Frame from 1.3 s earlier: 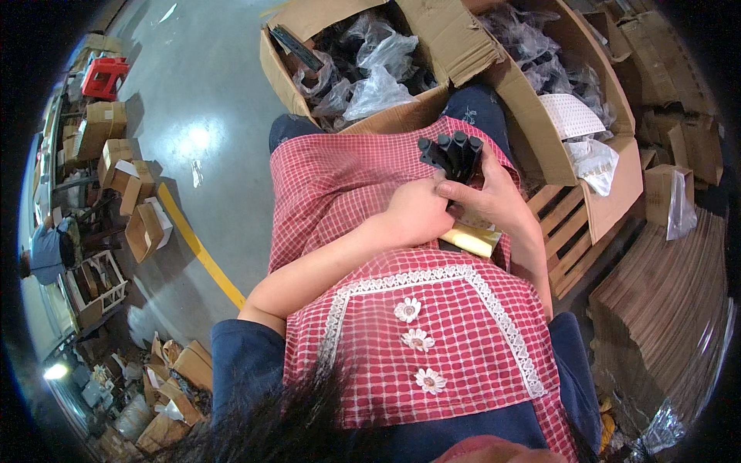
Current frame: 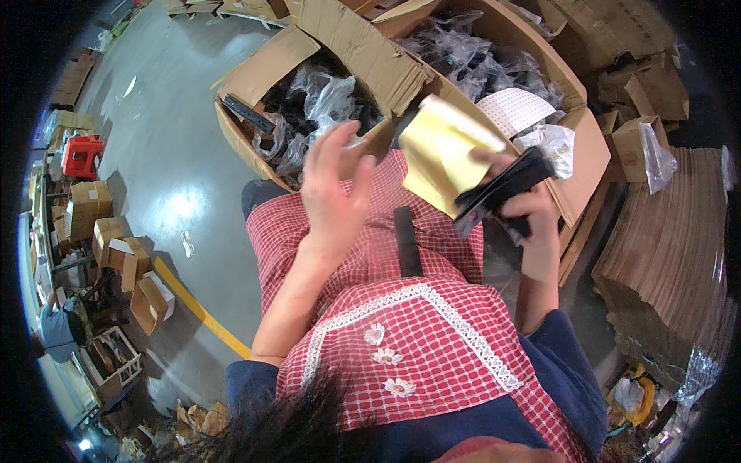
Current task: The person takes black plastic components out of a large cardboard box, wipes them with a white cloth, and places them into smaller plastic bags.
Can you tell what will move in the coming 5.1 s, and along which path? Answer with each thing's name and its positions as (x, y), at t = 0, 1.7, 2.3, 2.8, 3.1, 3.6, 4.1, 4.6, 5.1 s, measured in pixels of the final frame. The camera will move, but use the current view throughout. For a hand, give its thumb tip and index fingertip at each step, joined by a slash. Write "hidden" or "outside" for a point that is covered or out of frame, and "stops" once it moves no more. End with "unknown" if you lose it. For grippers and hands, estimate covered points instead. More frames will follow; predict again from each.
bunch of black plastic brackets: (505, 191) (486, 216) (461, 193) (454, 225) (438, 221) (432, 242) (447, 232) (455, 220) (450, 222)
yellow backing sheet: (446, 153) (535, 117) stops
clear plastic bag: (335, 102) (251, 55) (362, 177) (398, 227) (433, 260) (393, 236) (390, 227) stops
left hand: (364, 158)/(355, 126) (205, 42)/(200, 43) (354, 163)/(343, 157) (407, 180)/(426, 185) (405, 182)/(446, 187) (422, 206)/(445, 207) (418, 196)/(442, 211) (403, 191)/(436, 206) (414, 203)/(441, 214)
right hand: (518, 210)/(482, 155) (489, 223)/(489, 209) (459, 212)/(461, 161) (476, 247)/(432, 180) (465, 247)/(419, 173) (455, 234)/(428, 187) (494, 219)/(492, 203) (501, 207)/(491, 198) (491, 212)/(482, 199)

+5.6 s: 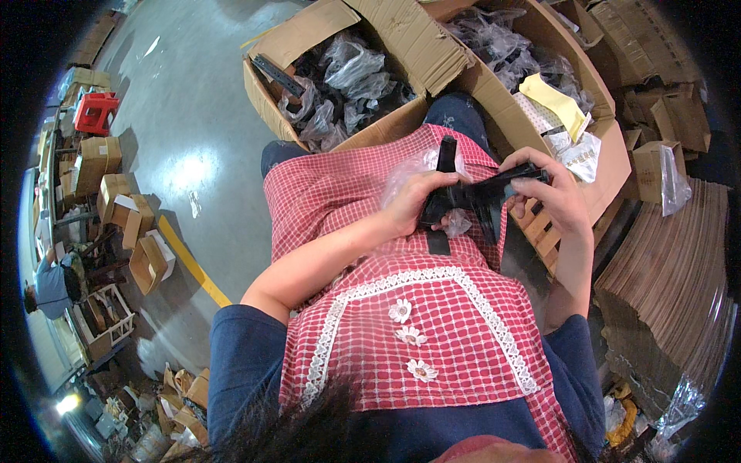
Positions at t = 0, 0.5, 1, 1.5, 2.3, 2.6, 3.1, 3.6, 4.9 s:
bunch of black plastic brackets: (472, 194) (466, 203) (461, 191) (471, 177) (451, 181) (451, 180) (452, 179) (480, 178) (447, 182)
clear plastic bag: (415, 179) (415, 180) (413, 183) (408, 180) (400, 175) stops
left hand: (452, 173)/(468, 188) (453, 162)/(477, 185) (451, 164)/(472, 180) (443, 155)/(468, 176) (429, 147)/(462, 167) (433, 147)/(466, 171) (435, 143)/(465, 168) (436, 145)/(463, 169) (449, 166)/(467, 173)
right hand: (514, 186)/(504, 168) (495, 189)/(478, 157) (477, 163)/(472, 138) (526, 148)/(516, 134) (523, 192)/(488, 180) (516, 191)/(484, 180) (504, 197)/(492, 182) (541, 196)/(523, 166) (455, 236)/(449, 210)

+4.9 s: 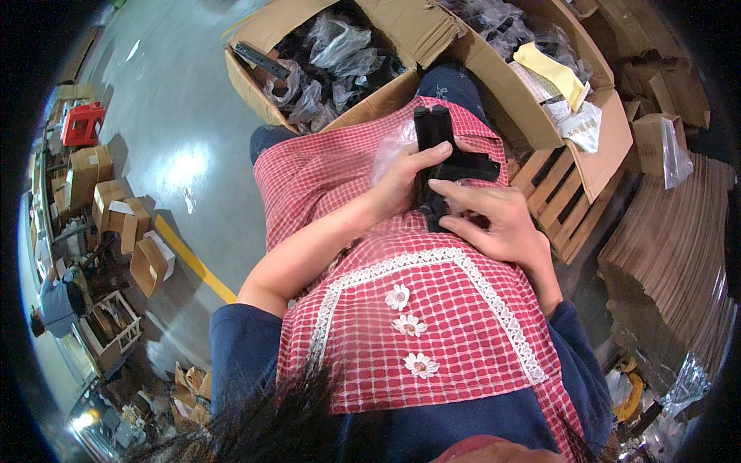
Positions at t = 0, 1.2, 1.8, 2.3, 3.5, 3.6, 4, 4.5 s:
bunch of black plastic brackets: (446, 156) (443, 151) (456, 154) (463, 157) (456, 156) (455, 156) (455, 151) (463, 174)
clear plastic bag: (394, 153) (452, 190) (419, 161) (416, 158) (414, 156) (413, 156) (410, 158) (419, 156)
left hand: (446, 140)/(467, 147) (441, 136)/(464, 156) (451, 137)/(462, 169) (439, 126)/(461, 167) (440, 131)/(465, 161) (441, 133)/(464, 164) (455, 141)/(463, 170) (472, 173)/(465, 185)
right hand: (458, 214)/(449, 186) (485, 157)/(478, 139) (498, 170)/(487, 147) (498, 173)/(491, 158) (481, 171)/(483, 163) (482, 171)/(483, 163) (483, 173)/(481, 152) (480, 165)/(458, 129)

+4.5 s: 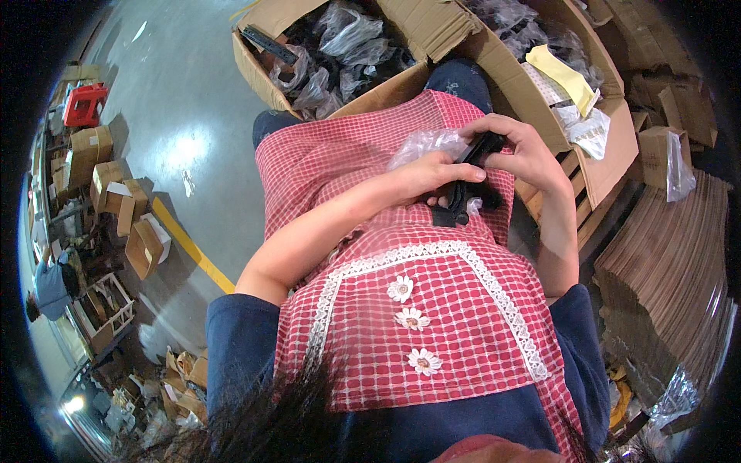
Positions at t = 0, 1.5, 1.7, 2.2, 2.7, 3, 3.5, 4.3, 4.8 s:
bunch of black plastic brackets: (470, 171) (526, 138) (503, 137) (520, 159) (521, 143) (517, 138) (498, 166) (493, 162) (485, 155)
clear plastic bag: (426, 150) (454, 129) (456, 127) (461, 133) (464, 139) (469, 142) (461, 142) (448, 162) (443, 183)
left hand: (479, 172)/(471, 183) (464, 165)/(452, 149) (467, 150)/(459, 147) (465, 157)/(455, 147) (465, 156)/(466, 145) (462, 149)/(467, 116) (481, 164)/(490, 134) (469, 152)/(473, 130) (472, 144)/(471, 137)
right hand: (489, 164)/(469, 126) (551, 150)/(549, 141) (533, 147)/(528, 136) (532, 163)/(525, 148) (543, 155)/(539, 144) (544, 153)/(544, 142) (520, 162)/(505, 147) (516, 156)/(494, 143) (514, 155)/(493, 149)

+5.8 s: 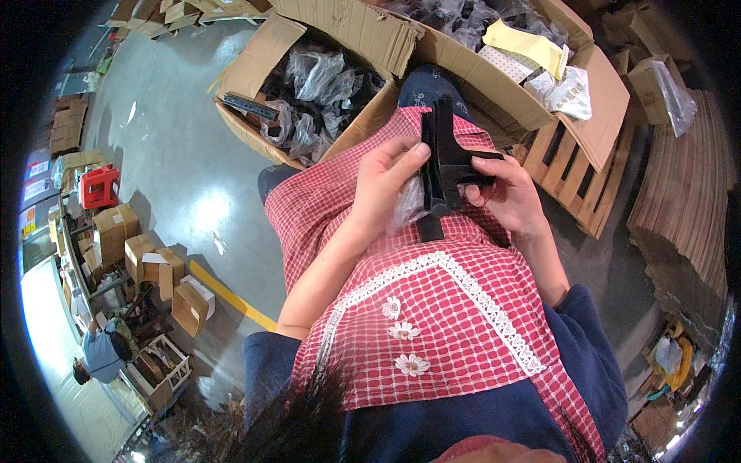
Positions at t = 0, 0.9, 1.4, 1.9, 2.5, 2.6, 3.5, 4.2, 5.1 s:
bunch of black plastic brackets: (447, 160) (435, 128) (425, 138) (425, 143) (404, 138) (399, 137) (370, 207) (391, 192) (391, 173)
clear plastic bag: (406, 201) (418, 151) (424, 154) (409, 156) (361, 143) (360, 140) (367, 201) (396, 179) (386, 169)
left hand: (420, 147)/(432, 142) (388, 137)/(403, 134) (408, 160)/(398, 145) (380, 147)/(383, 149) (389, 177)/(378, 167) (388, 179)/(376, 167) (358, 148)/(342, 149) (348, 202)/(358, 123) (359, 152)/(369, 146)
right hand: (476, 180)/(464, 158) (485, 143)/(477, 119) (461, 141)/(453, 124) (451, 127)/(437, 118) (426, 137)/(405, 127) (429, 133)/(408, 122) (411, 188)/(392, 189) (415, 174)/(395, 167) (412, 152)/(398, 126)

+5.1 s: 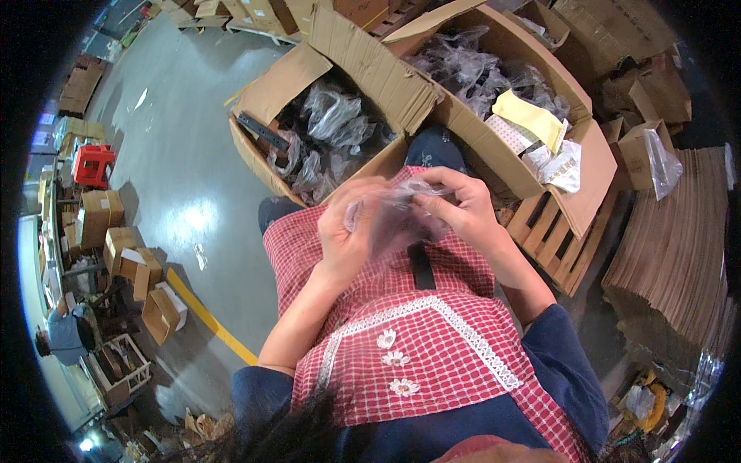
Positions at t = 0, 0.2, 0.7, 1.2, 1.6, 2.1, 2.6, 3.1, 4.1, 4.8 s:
bunch of black plastic brackets: (399, 222) (408, 191) (482, 122) (528, 85) hidden hidden hidden hidden hidden hidden
clear plastic bag: (396, 218) (408, 187) (480, 118) (529, 79) (525, 77) hidden hidden hidden hidden hidden
crumpled clear plastic bag: (332, 113) (332, 113) (332, 113) (332, 113) (332, 113) (326, 129) (362, 154) (336, 200) (289, 201) (289, 201)
stack of black plastic brackets: hidden hidden hidden hidden hidden hidden hidden (338, 140) (339, 120) (352, 111)
left hand: (377, 199)/(385, 195) (413, 164)/(410, 164) (417, 129)/(427, 114) (350, 195)/(355, 193) (353, 204)/(354, 200) (324, 152)/(300, 137) (366, 195)/(367, 185) (328, 234)/(326, 234) (322, 155)/(335, 159) (358, 180)/(357, 187)
right hand: (420, 206)/(411, 182) (412, 188)/(396, 149) (512, 92)/(504, 91) (538, 61)/(538, 60) (537, 65)/(536, 57) (499, 97)/(497, 74) (398, 194)/(377, 180) (336, 133)/(351, 131) (354, 116)/(357, 126) (380, 99)/(376, 107)

